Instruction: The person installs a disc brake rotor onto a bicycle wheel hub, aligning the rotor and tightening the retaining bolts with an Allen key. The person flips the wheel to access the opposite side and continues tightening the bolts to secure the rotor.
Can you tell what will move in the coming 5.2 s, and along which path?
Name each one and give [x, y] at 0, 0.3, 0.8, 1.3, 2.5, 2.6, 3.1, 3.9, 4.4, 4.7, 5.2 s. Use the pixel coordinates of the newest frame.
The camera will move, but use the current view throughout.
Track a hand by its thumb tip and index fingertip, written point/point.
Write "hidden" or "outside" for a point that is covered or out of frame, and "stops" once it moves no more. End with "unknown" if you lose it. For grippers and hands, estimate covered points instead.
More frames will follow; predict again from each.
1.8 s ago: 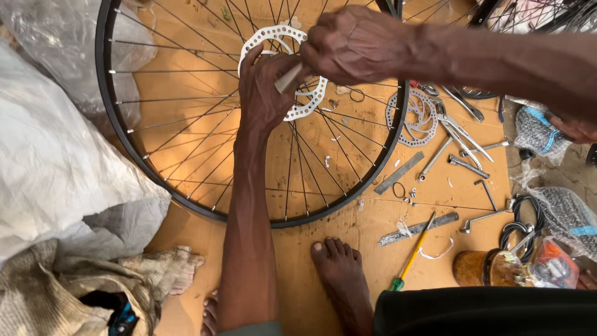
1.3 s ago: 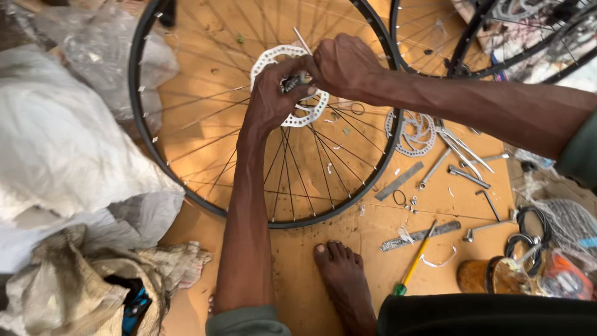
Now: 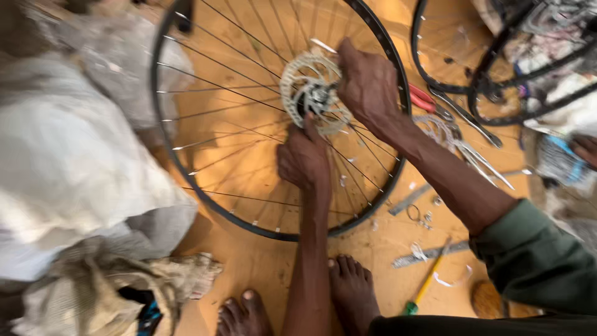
metal T-handle Allen wrench: [336, 62] [344, 61] [366, 64] [349, 80] [346, 82] [347, 82] [344, 77] [350, 92] [338, 83] [342, 70] [342, 70]
left hand: [309, 115]/[306, 132] [314, 114]/[308, 135] [319, 107]/[306, 126] [320, 109]/[306, 130] [343, 117]/[327, 95] [342, 107]/[328, 86] [343, 89]/[342, 88] [340, 90]/[341, 94] [351, 98]/[350, 89] [349, 85]/[346, 87] [345, 81]/[347, 83]
right hand: [346, 61]/[345, 64] [343, 66]/[350, 67] [372, 55]/[372, 56] [349, 82]/[351, 78] [331, 91]/[342, 88] [326, 89]/[341, 93] [358, 74]/[367, 70] [360, 93]/[353, 68] [339, 83]/[342, 63] [361, 76]/[371, 70] [345, 66]/[345, 41]

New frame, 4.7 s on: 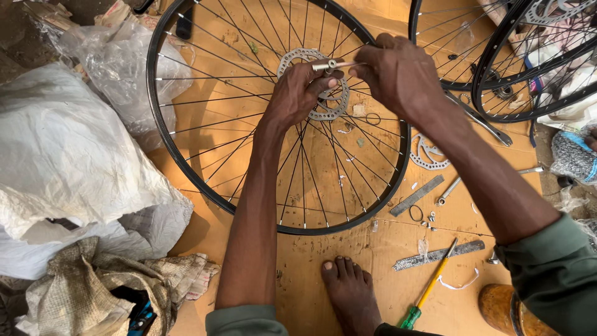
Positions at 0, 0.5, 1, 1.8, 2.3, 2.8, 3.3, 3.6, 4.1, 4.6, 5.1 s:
metal T-handle Allen wrench: [331, 65] [330, 65] [335, 80] [339, 76] [332, 87] [308, 73] [302, 66] [307, 69] [298, 87] [343, 113] [399, 162]
left hand: [338, 81]/[337, 83] [335, 76]/[338, 78] [338, 80]/[342, 76] [333, 84]/[337, 84] [329, 93]/[331, 91] [328, 103]/[331, 97] [262, 78]/[266, 55] [265, 83]/[263, 90] [271, 111]/[271, 120] [323, 121]/[326, 106] [379, 170]/[380, 139]
right hand: [349, 70]/[360, 64] [332, 60]/[331, 35] [354, 75]/[354, 61] [352, 92]/[364, 98] [339, 110]/[344, 75] [313, 85]/[345, 91] [304, 78]/[322, 95] [311, 89]/[303, 42] [316, 102]/[296, 88] [347, 93]/[338, 106] [412, 173]/[410, 168]

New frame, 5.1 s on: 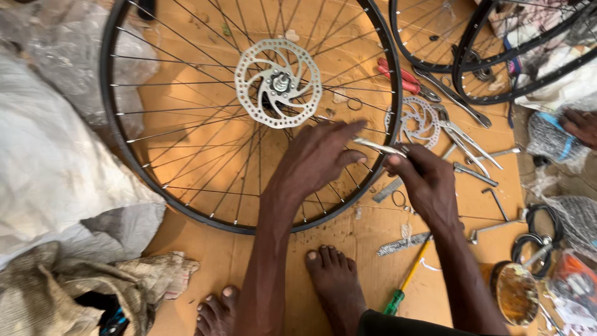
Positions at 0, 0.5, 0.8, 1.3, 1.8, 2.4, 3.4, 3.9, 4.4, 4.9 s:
metal T-handle Allen wrench: [381, 147] [378, 182] [353, 93] [317, 78] [309, 86] [311, 87] [338, 73] [306, 76] [316, 84] [311, 76]
left hand: [360, 156]/[361, 124] [277, 109]/[236, 89] [299, 99]/[229, 67] [311, 99]/[244, 62] [313, 105]/[243, 63] [312, 134]/[242, 64] [332, 106]/[255, 92] [290, 99]/[255, 110] [307, 97]/[269, 107] [314, 104]/[267, 105]
right hand: [394, 158]/[392, 153] [392, 188]/[388, 187] [363, 94]/[361, 85] [328, 76]/[319, 69] [330, 72]/[305, 76] [317, 82]/[329, 80] [339, 53]/[342, 67] [315, 74]/[315, 69] [324, 82]/[318, 79] [313, 67]/[328, 78]

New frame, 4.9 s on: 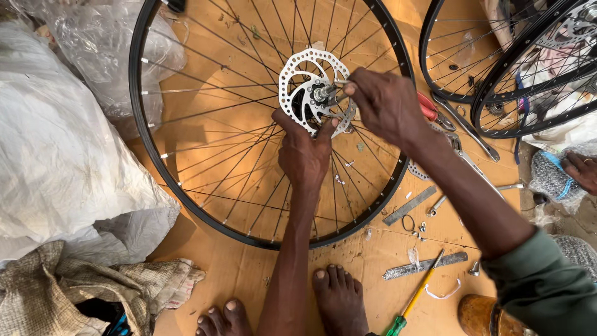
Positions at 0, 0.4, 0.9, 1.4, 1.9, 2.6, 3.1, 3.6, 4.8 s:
metal T-handle Allen wrench: [340, 91] [341, 93] [342, 81] [342, 74] [345, 74] [347, 74] [373, 75] [353, 85] [341, 81]
left hand: [338, 119]/[289, 113] [342, 120]/[302, 123] [341, 117]/[311, 128] [341, 104]/[315, 114] [344, 118]/[303, 105] [338, 110]/[280, 65] [336, 110]/[280, 69] [339, 110]/[282, 68] [351, 125]/[281, 98]
right hand: [344, 83]/[357, 96] [342, 89]/[362, 102] [344, 76]/[358, 100] [343, 74]/[356, 70] [349, 80]/[350, 74] [358, 66]/[357, 65] [390, 64]/[384, 63] [363, 79]/[365, 75] [347, 75]/[361, 88]

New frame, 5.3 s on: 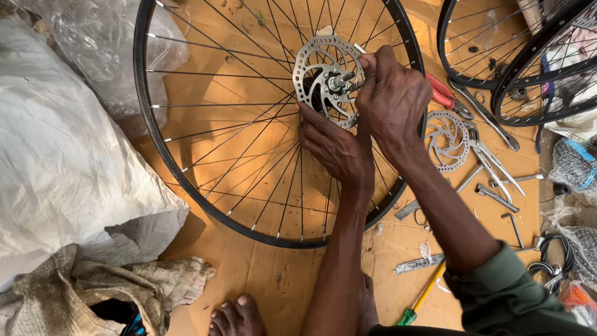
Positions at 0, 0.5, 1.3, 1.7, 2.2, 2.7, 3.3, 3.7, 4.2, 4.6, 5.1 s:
metal T-handle Allen wrench: [360, 63] [369, 54] [355, 67] [345, 56] [370, 73] [360, 79] [361, 78] [354, 75] [348, 78] [358, 68] [358, 51]
left hand: [369, 114]/[302, 110] [353, 108]/[295, 92] [345, 102]/[287, 60] [346, 98]/[289, 58] [347, 98]/[289, 58] [349, 98]/[289, 59] [349, 98]/[289, 58] [353, 100]/[289, 56] [353, 124]/[284, 75] [367, 103]/[296, 106] [354, 119]/[296, 108]
right hand: [368, 52]/[377, 75] [366, 61]/[380, 67] [362, 74]/[368, 68] [364, 59]/[356, 57] [379, 67]/[377, 61] [367, 77]/[365, 73] [370, 77]/[366, 74] [365, 82]/[354, 62] [353, 65]/[369, 82] [362, 55]/[374, 72] [362, 42]/[369, 63]

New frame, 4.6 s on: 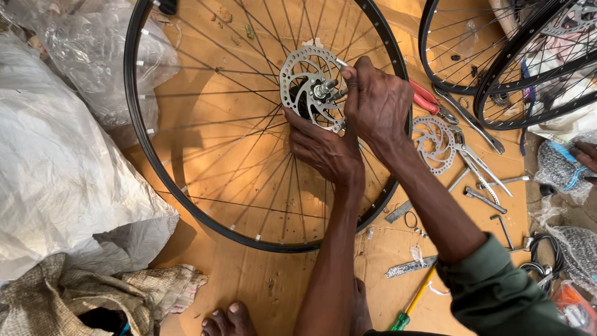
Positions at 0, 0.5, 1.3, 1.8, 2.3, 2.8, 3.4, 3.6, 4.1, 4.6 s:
metal T-handle Allen wrench: [343, 77] [342, 61] [340, 63] [343, 63] [327, 77] [351, 86] [334, 91] [340, 87] [339, 90] [332, 84]
left hand: [354, 111]/[285, 114] [341, 126]/[284, 116] [297, 81]/[277, 86] [298, 79]/[277, 87] [333, 102]/[274, 47] [338, 103]/[274, 51] [343, 100]/[275, 53] [340, 104]/[274, 56] [333, 144]/[271, 54] [336, 136]/[271, 59]
right hand: [346, 64]/[359, 81] [345, 52]/[354, 72] [338, 56]/[360, 73] [344, 50]/[357, 72] [336, 83]/[350, 77] [346, 97]/[347, 92] [338, 97]/[344, 85] [331, 92]/[346, 69] [352, 98]/[334, 88] [334, 80]/[354, 87]

